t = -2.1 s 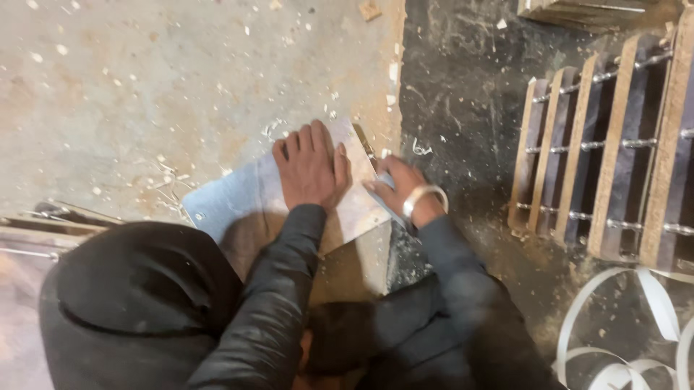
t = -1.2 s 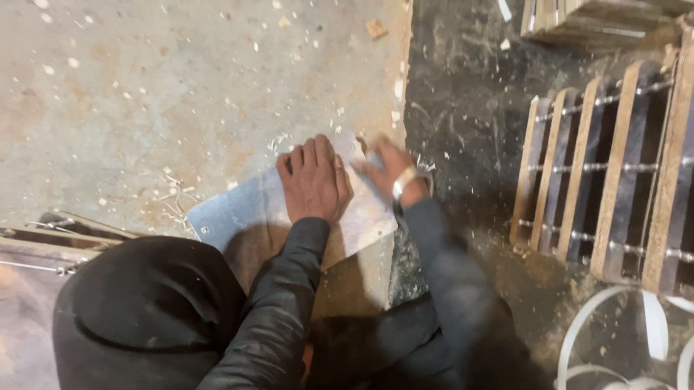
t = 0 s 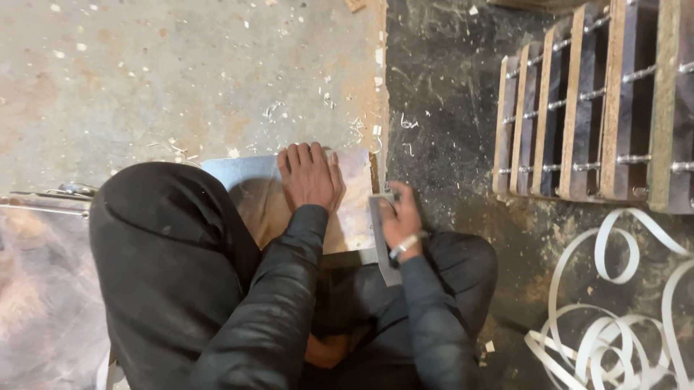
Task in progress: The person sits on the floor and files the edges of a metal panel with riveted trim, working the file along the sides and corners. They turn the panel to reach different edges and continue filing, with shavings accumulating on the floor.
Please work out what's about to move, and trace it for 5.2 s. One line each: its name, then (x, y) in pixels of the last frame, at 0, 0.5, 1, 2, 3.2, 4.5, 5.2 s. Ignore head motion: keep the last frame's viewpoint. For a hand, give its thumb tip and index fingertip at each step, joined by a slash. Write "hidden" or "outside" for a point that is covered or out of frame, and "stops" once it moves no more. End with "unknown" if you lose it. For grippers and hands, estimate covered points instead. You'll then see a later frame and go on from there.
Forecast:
marble-patterned panel with metal rail: (284, 204) (281, 198) (282, 196) (287, 198) (286, 199) (283, 196) (273, 194)
flat slotted steel blade: (384, 238) (374, 196) (375, 190) (378, 204) (374, 206) (386, 160) (386, 133)
left hand: (337, 154)/(321, 149) (331, 153)/(318, 146) (330, 149)/(317, 147) (335, 154)/(322, 152) (336, 152)/(319, 150) (335, 150)/(318, 148) (319, 149)/(309, 141)
right hand: (381, 198)/(388, 181) (363, 167)/(368, 152) (368, 159)/(373, 149) (376, 165)/(375, 160) (373, 163)/(373, 161) (364, 146)/(368, 140) (349, 148)/(345, 136)

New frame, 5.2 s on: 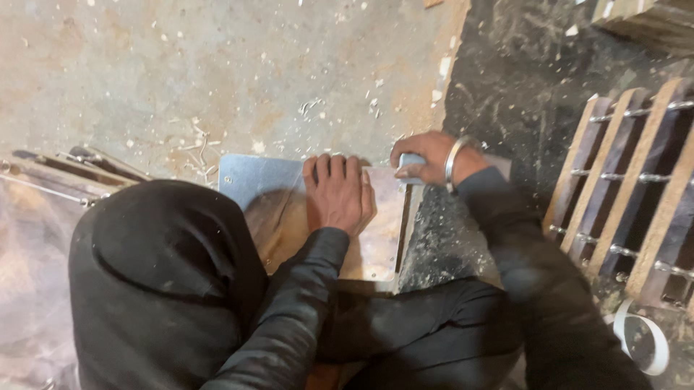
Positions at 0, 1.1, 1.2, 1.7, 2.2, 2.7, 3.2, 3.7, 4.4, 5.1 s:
marble-patterned panel with metal rail: (306, 217) (309, 220) (309, 221) (311, 223) (312, 223) (319, 212) (328, 203) (326, 207) (326, 201) (323, 188)
flat slotted steel blade: (445, 169) (405, 271) (403, 287) (410, 286) (407, 255) (409, 256) (398, 280) (401, 281) (412, 260) (395, 292)
left hand: (365, 177)/(356, 165) (371, 181)/(359, 172) (372, 182)/(361, 173) (375, 183)/(362, 177) (375, 184)/(362, 176) (386, 179)/(367, 172) (415, 187)/(403, 148) (398, 236)/(364, 180) (370, 235)/(320, 200) (360, 214)/(308, 180)
right hand: (399, 176)/(397, 162) (408, 224)/(414, 224) (403, 236)/(412, 235) (404, 238)/(410, 240) (403, 208)/(416, 213) (404, 222)/(414, 229) (393, 236)/(402, 239) (402, 235)/(410, 223) (414, 206)/(437, 181) (402, 244)/(417, 220)

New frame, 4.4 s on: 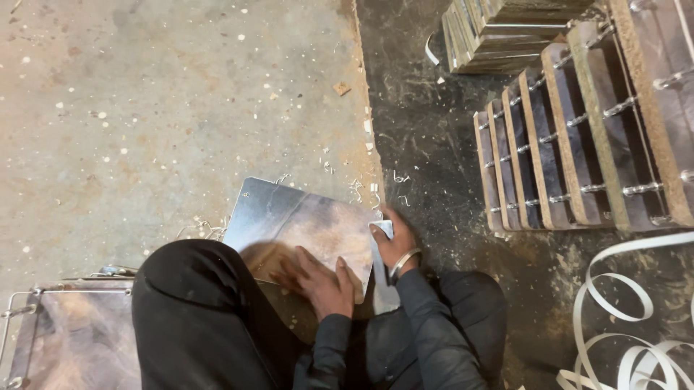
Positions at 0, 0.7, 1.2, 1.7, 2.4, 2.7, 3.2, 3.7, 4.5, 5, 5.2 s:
marble-patterned panel with metal rail: (301, 238) (297, 234) (296, 236) (293, 236) (289, 234) (292, 234) (291, 233) (291, 236) (290, 224) (305, 242) (307, 204)
flat slotted steel blade: (384, 265) (382, 300) (382, 300) (384, 294) (397, 247) (358, 219) (388, 236) (294, 170) (353, 209) (341, 215) (347, 189)
left hand: (343, 254)/(296, 239) (331, 243)/(284, 229) (351, 236)/(321, 214) (349, 239)/(322, 217) (350, 238)/(322, 216) (349, 238)/(323, 216) (349, 238)/(323, 217) (351, 239)/(322, 221) (341, 241)/(316, 220) (320, 262)/(299, 236) (259, 318)/(248, 285)
right hand: (369, 223)/(379, 200) (373, 258)/(379, 237) (375, 253)/(382, 247) (376, 247)/(386, 244) (366, 244)/(372, 232) (336, 221)/(340, 209) (358, 235)/(366, 226) (261, 166)/(273, 157) (328, 217)/(356, 206) (331, 222)/(339, 200) (336, 192)/(353, 168)

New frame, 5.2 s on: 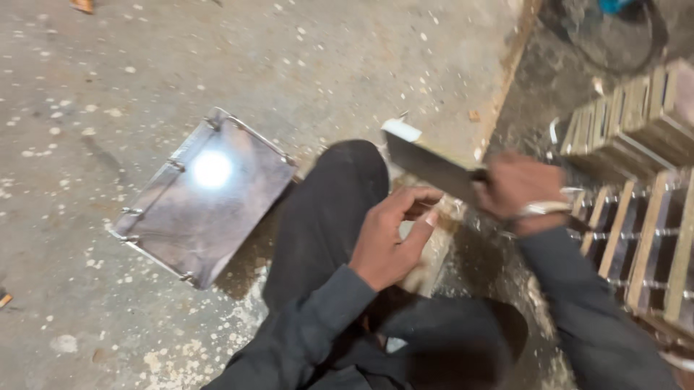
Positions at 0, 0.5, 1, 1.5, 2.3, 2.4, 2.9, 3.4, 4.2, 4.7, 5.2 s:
marble-patterned panel with metal rail: (447, 179) (266, 153) (163, 186) (194, 189) (214, 197) (214, 197) (209, 191) (198, 190) (200, 193) (183, 179) (165, 164)
flat slotted steel blade: (486, 184) (353, 192) (301, 184) (296, 131) (307, 156) (307, 153) (305, 176) (297, 186) (299, 188) (282, 187) (285, 171)
left hand: (433, 216)/(434, 193) (28, 168)/(171, 141) (87, 261)/(107, 239) (142, 249)/(155, 226) (168, 273)/(171, 287) (167, 270)/(163, 274) (182, 247)/(166, 235) (164, 244)/(161, 234) (165, 253)/(197, 229) (125, 239)/(176, 215) (133, 235)/(178, 229)
right hand: (476, 182)/(500, 173) (340, 160)/(351, 151) (242, 183)/(229, 172) (278, 136)/(295, 123) (262, 147)/(278, 130) (265, 146)/(283, 124) (259, 160)/(277, 149) (254, 171)/(273, 150) (260, 174)/(279, 149) (244, 166)/(265, 152) (246, 156)/(267, 123)

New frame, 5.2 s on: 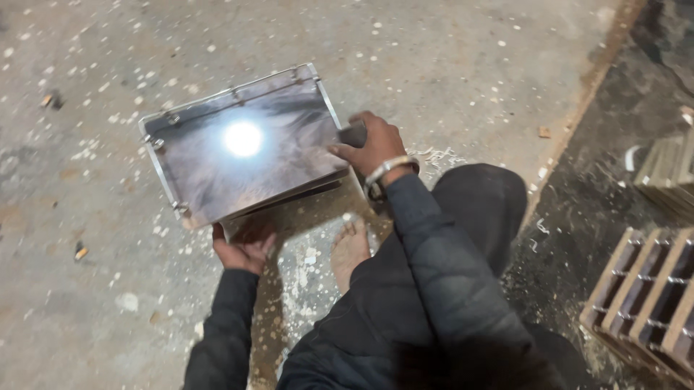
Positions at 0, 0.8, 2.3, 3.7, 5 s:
marble-patterned panel with metal rail: (247, 146) (304, 165) stops
flat slotted steel blade: (362, 168) (528, 295) (516, 308) (503, 313) (496, 291)
left hand: (207, 212)/(243, 210) (447, 188)/(460, 190) (529, 263)/(519, 288) (515, 271)/(490, 277) (513, 291)/(483, 275)
right hand: (327, 148)/(351, 118) (561, 266)/(559, 267) (511, 281)/(555, 291) (498, 286)/(524, 278) (500, 275)/(537, 270)

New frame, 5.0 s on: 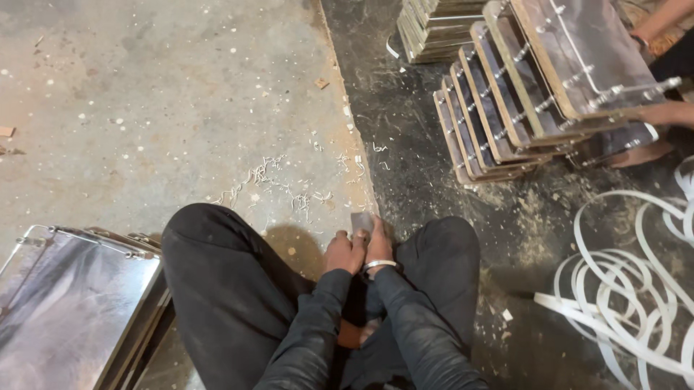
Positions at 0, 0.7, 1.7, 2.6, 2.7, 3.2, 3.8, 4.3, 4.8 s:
flat slotted steel blade: (361, 230) (359, 236) (359, 239) (437, 102) (436, 134) (337, 210) (308, 215) (274, 205) (212, 215)
railed panel with white edge strip: (614, 143) (614, 143) (614, 143) (614, 143) (614, 143) (614, 143) (543, 256) (350, 174) (290, 160)
left hand: (368, 219)/(349, 224) (349, 246)/(341, 227) (245, 301)/(236, 289) (155, 265)/(168, 253) (205, 239)/(219, 230) (341, 193)/(348, 202) (305, 200)/(316, 206) (262, 187)/(275, 187) (198, 199)/(206, 197)
right hand: (352, 216)/(370, 187) (346, 222)/(364, 196) (345, 224)/(361, 200) (403, 154)/(398, 105) (440, 140)/(442, 104) (353, 209)/(350, 188) (551, 275)/(573, 275) (373, 209)/(369, 191) (307, 202)/(304, 196)

